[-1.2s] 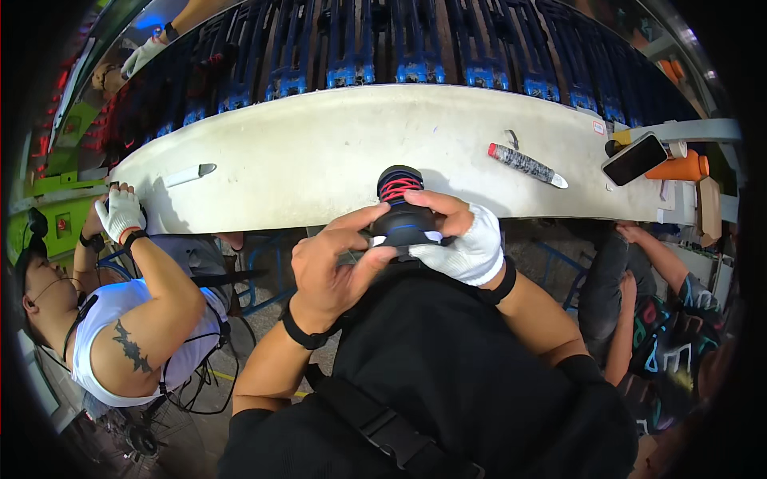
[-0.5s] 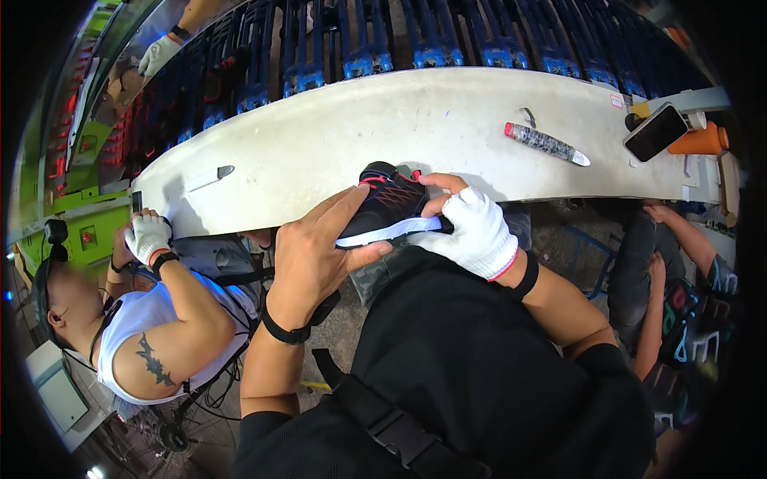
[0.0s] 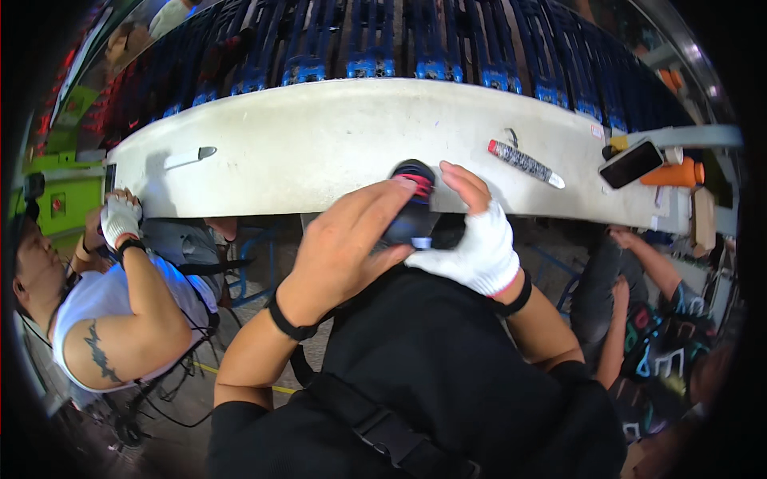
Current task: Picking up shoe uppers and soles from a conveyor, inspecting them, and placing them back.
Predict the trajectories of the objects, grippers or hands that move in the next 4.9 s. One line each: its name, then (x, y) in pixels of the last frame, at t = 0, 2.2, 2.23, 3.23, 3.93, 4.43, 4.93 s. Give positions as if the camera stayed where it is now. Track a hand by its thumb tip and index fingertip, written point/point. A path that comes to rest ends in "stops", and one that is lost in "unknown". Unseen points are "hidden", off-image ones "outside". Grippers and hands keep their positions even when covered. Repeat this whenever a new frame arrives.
black sneaker with red laces and white sole: (409, 206) (488, 135) (490, 138) (394, 216) (377, 175) hidden hidden
left hand: (402, 244)/(410, 190) (473, 169)/(458, 117) (476, 172)/(463, 120) (399, 254)/(387, 208) (364, 223)/(342, 172) (315, 150)/(313, 172) (319, 125)/(310, 134)
right hand: (415, 252)/(442, 180) (515, 94)/(464, 78) (516, 100)/(469, 81) (410, 239)/(424, 189) (407, 187)/(425, 136) unknown

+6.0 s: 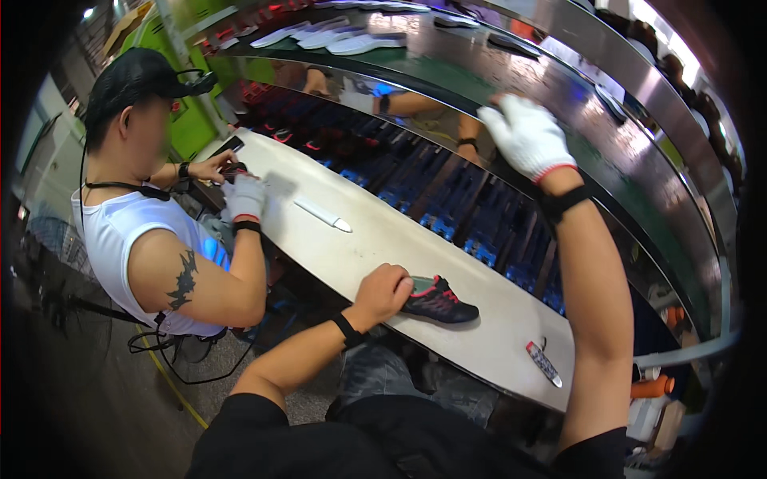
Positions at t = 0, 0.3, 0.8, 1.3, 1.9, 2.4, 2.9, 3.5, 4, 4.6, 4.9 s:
black shoe upper with red laces: (439, 304) (432, 287) (427, 295) (459, 297) (531, 359) (521, 355) (516, 353) (512, 346) (467, 345) (521, 360) (516, 362)
white shoe sole: (366, 44) (366, 43) (380, 57) (510, 357) (515, 362) (494, 380) (493, 376) (489, 369) (447, 361) (502, 382) (499, 388)
left hand: (407, 279)/(403, 281) (412, 281)/(406, 277) (417, 277)/(408, 277) (420, 272)/(418, 265) (480, 362)/(499, 346) (475, 382)/(469, 370) (475, 380)/(464, 365) (478, 359)/(468, 347) (425, 366)/(419, 327) (479, 393)/(485, 372) (476, 402)/(481, 381)
right hand: (486, 112)/(497, 103) (345, 75)/(366, 64) (380, 74)/(390, 56) (507, 394)/(503, 385) (510, 393)/(517, 381) (476, 397)/(488, 382) (471, 384)/(494, 381) (450, 379)/(478, 378) (441, 375)/(463, 351) (472, 400)/(506, 365) (477, 406)/(505, 379)

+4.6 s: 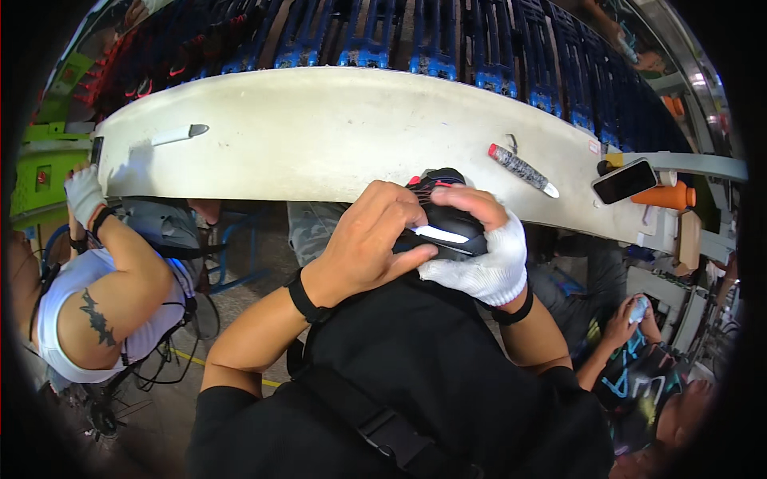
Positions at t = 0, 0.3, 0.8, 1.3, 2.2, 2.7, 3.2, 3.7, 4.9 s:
black shoe upper with red laces: (441, 207) (447, 208) (433, 198) (403, 142) (452, 136) (443, 129) (423, 117) (419, 118) (475, 140)
white shoe sole: (441, 238) (447, 245) (440, 229) (432, 158) (472, 145) (461, 150) (441, 145) (443, 112) (494, 141)
left hand: (430, 247)/(419, 221) (435, 259)/(423, 233) (386, 219)/(397, 179) (412, 183)/(404, 112) (445, 167)/(430, 116) (445, 144)/(433, 86) (429, 128)/(417, 67) (428, 129)/(406, 70) (470, 164)/(459, 113)
right hand: (419, 267)/(446, 200) (433, 270)/(457, 221) (532, 189)/(499, 187) (431, 115)/(439, 85) (491, 102)/(470, 94) (479, 85)/(454, 75) (453, 72)/(440, 53) (438, 108)/(437, 76) (503, 137)/(495, 107)

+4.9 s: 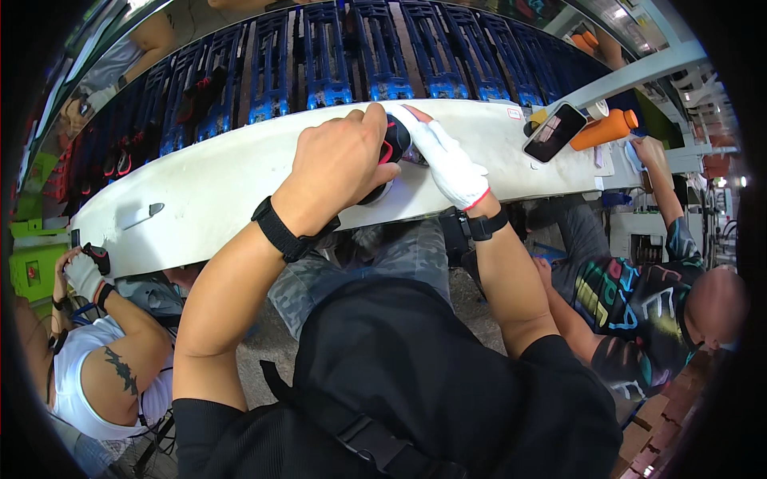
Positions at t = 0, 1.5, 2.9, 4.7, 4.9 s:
black shoe upper with red laces: (388, 146) (313, 214) (292, 213) (370, 212) (371, 200)
white shoe sole: (405, 141) (327, 242) (309, 234) (389, 245) (360, 230)
left hand: (389, 168)/(365, 128) (323, 258)/(283, 201) (269, 218)/(255, 203) (371, 233)/(343, 188) (363, 203)/(344, 183)
right hand: (412, 135)/(401, 112) (337, 242)/(349, 226) (342, 267)/(351, 173) (387, 263)/(394, 207) (372, 236)/(373, 190)

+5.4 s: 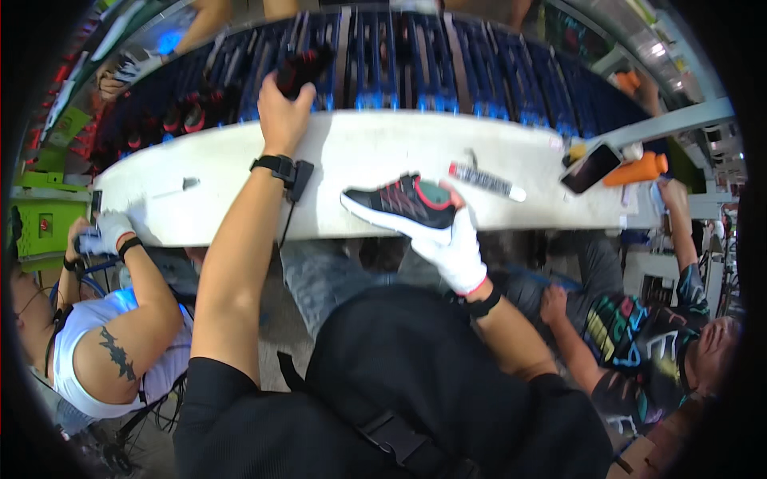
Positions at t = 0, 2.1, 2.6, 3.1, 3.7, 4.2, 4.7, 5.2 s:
black shoe upper with red laces: (302, 71) (304, 187) (396, 214) (406, 229) (397, 221) (397, 214) (372, 216) (431, 216)
white shoe sole: hidden (383, 21) (449, 231) (398, 257) (392, 254) (371, 253) (345, 252) (413, 253)
left hand: (315, 90)/(289, 78) (359, 169)/(368, 140) (367, 241)/(359, 215) (390, 266)/(370, 253) (377, 258)/(355, 255) (343, 236)/(356, 226) (335, 263)/(324, 224) (399, 262)/(393, 236)
right hand: (412, 241)/(440, 185) (405, 70)/(420, 50) (464, 238)/(465, 220) (397, 269)/(424, 254) (395, 261)/(421, 248) (374, 265)/(387, 245) (367, 260)/(376, 230) (400, 274)/(423, 211)

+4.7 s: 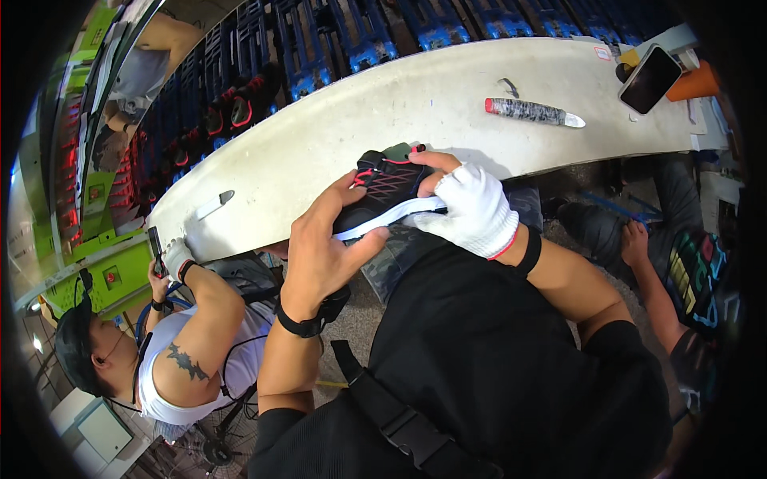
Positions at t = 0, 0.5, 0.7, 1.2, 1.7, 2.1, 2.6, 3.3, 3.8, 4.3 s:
black shoe upper with red laces: (382, 188) (461, 178) (471, 176) (468, 166) (397, 142) (400, 123) (427, 120) (424, 118) (419, 116) (454, 117)
white shoe sole: (391, 216) (462, 211) (485, 215) (467, 200) (429, 128) (428, 122) (453, 112) (449, 113) (441, 110) (471, 123)
left hand: (381, 231)/(359, 191) (451, 220)/(433, 194) (470, 224)/(460, 207) (430, 193)/(428, 163) (417, 173)/(393, 108) (410, 143)/(380, 86) (433, 135)/(397, 82) (429, 126)/(398, 70) (425, 125)/(393, 77) (450, 141)/(422, 99)
right hand: (419, 218)/(421, 184) (451, 237)/(458, 159) (466, 242)/(481, 178) (483, 192)/(503, 170) (396, 148)/(393, 76) (403, 72)/(392, 55) (450, 52)/(420, 39) (431, 61)/(424, 44) (424, 59)/(415, 48) (478, 69)/(453, 61)

